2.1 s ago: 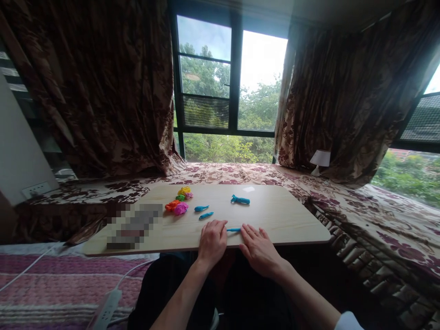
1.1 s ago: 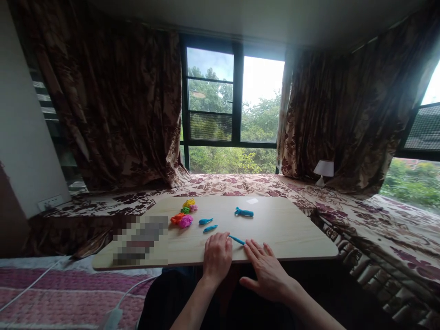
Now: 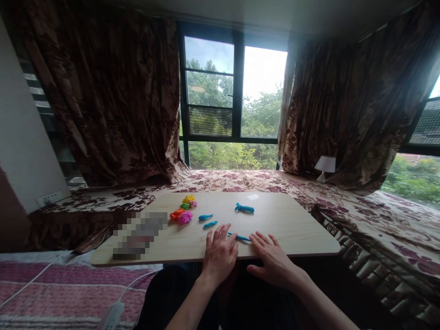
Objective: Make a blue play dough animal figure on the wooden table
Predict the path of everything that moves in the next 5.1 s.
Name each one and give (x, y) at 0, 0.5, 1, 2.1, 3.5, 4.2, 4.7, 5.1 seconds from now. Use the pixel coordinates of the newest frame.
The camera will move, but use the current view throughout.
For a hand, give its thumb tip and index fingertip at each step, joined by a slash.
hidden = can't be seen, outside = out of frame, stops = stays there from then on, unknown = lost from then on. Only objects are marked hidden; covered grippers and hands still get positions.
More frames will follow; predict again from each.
blue play dough roll: (240, 237) (240, 241) (240, 242) (237, 248) (237, 244) (237, 244) (236, 248) (240, 248)
left hand: (235, 244)/(240, 236) (235, 246)/(242, 241) (236, 249)/(243, 240) (226, 261)/(240, 247) (223, 260)/(236, 241) (222, 264)/(235, 242) (222, 266)/(235, 242) (223, 268)/(235, 244)
right hand: (251, 271)/(249, 237) (242, 274)/(242, 239) (241, 275)/(242, 238) (240, 282)/(237, 244) (242, 272)/(240, 239) (244, 275)/(239, 240) (246, 276)/(238, 242) (257, 270)/(246, 239)

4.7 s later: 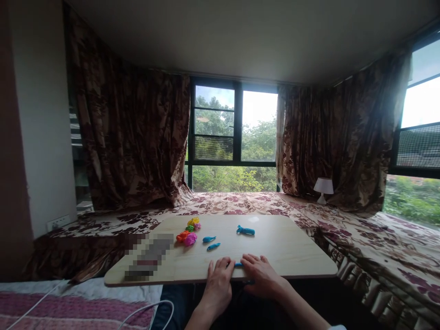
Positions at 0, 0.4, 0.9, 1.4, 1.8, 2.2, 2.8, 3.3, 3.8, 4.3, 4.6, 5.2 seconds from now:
blue play dough roll: (238, 266) (242, 270) (240, 266) (243, 264) (248, 266) (247, 265) (247, 264) (248, 264) (246, 261) (245, 264) (239, 257) (233, 261)
left hand: (225, 283)/(237, 261) (226, 286)/(237, 262) (225, 286)/(241, 261) (229, 283)/(243, 262) (225, 290)/(242, 263) (219, 288)/(232, 264) (229, 287)/(235, 257) (235, 292)/(242, 261) (232, 290)/(240, 259) (233, 262)/(234, 261) (225, 257)/(228, 255) (217, 255)/(222, 249)
right hand: (247, 294)/(239, 261) (257, 287)/(247, 257) (259, 288)/(245, 263) (262, 286)/(247, 262) (265, 291)/(255, 258) (271, 291)/(260, 263) (265, 295)/(255, 257) (256, 300)/(249, 261) (256, 296)/(249, 258) (263, 262)/(260, 261) (253, 249)/(252, 249) (246, 230)/(246, 227)

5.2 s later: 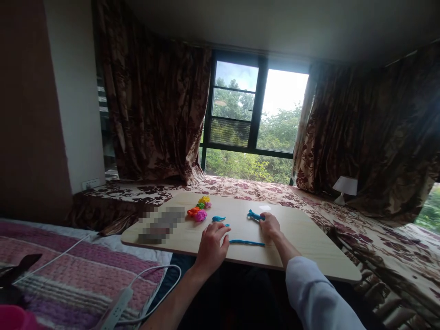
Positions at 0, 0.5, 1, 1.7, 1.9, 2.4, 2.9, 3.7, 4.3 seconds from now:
blue play dough roll: (245, 243) (245, 243) (256, 243) (257, 234) (277, 241) (270, 250) (267, 252) (269, 255) (270, 260)
blue play dough animal body: (256, 216) (262, 234) (274, 230) (281, 236) (285, 238) stops
left hand: (228, 235)/(234, 230) (250, 240)/(251, 233) (246, 239)/(248, 237) (252, 232)/(251, 236) (247, 233)/(248, 234) (256, 254)/(256, 247) (257, 254)/(255, 251) (257, 255)/(257, 245) (254, 254)/(256, 247)
right hand: (258, 216)/(258, 213) (272, 236)/(261, 231) (276, 233)/(273, 230) (255, 230)/(254, 238) (265, 224)/(260, 227) (269, 244)/(265, 238) (261, 252)/(260, 240) (265, 257)/(262, 246) (269, 259)/(261, 252)

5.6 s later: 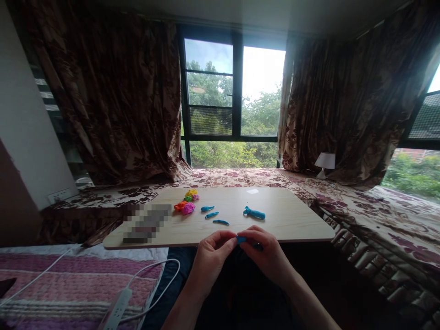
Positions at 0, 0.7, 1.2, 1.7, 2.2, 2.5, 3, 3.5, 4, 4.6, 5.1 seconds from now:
blue play dough roll: (241, 240) (238, 239) (239, 241) (241, 240) (239, 239) (239, 239) (241, 239) (238, 235) (234, 234) stops
left hand: (237, 239)/(239, 236) (236, 236)/(239, 233) (237, 235)/(239, 243) (238, 237)/(241, 241) (235, 235)/(240, 245) (236, 236)/(240, 232) (239, 239)/(243, 235) (235, 237)/(239, 232) (230, 235)/(236, 228) (231, 234)/(235, 231) (229, 231)/(234, 231)
right hand: (243, 245)/(237, 236) (245, 241)/(240, 237) (243, 244)/(237, 236) (245, 245)/(240, 236) (246, 243)/(243, 235) (247, 239)/(243, 237) (247, 238)/(243, 235) (244, 233)/(241, 233) (238, 235)/(236, 232) (239, 239)/(232, 228) (237, 240)/(229, 229)

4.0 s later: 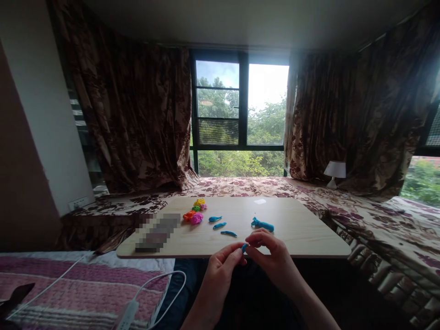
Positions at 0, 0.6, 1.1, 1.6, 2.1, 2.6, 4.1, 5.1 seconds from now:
blue play dough roll: (245, 247) (245, 247) (246, 247) (246, 247) (245, 248) (247, 248) (252, 238) (253, 237)
short blue play dough strip: (229, 234) (229, 234) (229, 234) (229, 234) (229, 234) (229, 234) (233, 233) (246, 247)
left hand: (241, 248)/(247, 241) (243, 247)/(246, 243) (241, 244)/(245, 244) (240, 241)/(244, 246) (240, 242)/(244, 255) (244, 251)/(245, 242) (234, 232)/(237, 235) (246, 246)/(248, 245)
right hand: (250, 248)/(247, 245) (250, 253)/(243, 241) (249, 253)/(241, 242) (247, 254)/(240, 241) (250, 253)/(245, 240) (250, 254)/(243, 245) (256, 236)/(253, 236) (252, 252)/(246, 248)

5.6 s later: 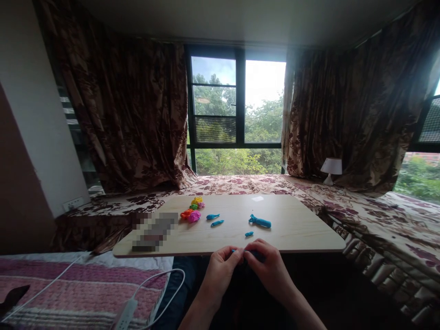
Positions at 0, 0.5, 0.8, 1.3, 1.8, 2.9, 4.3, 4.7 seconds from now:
short blue play dough strip: (244, 251) (263, 237) (264, 238) (261, 238) (253, 245) (248, 253) stops
left hand: (243, 248)/(247, 257) (221, 217)/(218, 217) (221, 221)/(221, 220) (220, 222)/(218, 215) (248, 248)/(252, 242) (248, 253)/(248, 245) (245, 257)/(247, 252) (249, 258)/(250, 248)
right hand: (247, 252)/(244, 257) (266, 237)/(262, 235) (267, 237)/(262, 235) (264, 240)/(260, 233) (259, 247)/(254, 243) (254, 256)/(247, 248) (256, 258)/(250, 250) (257, 259)/(251, 247)

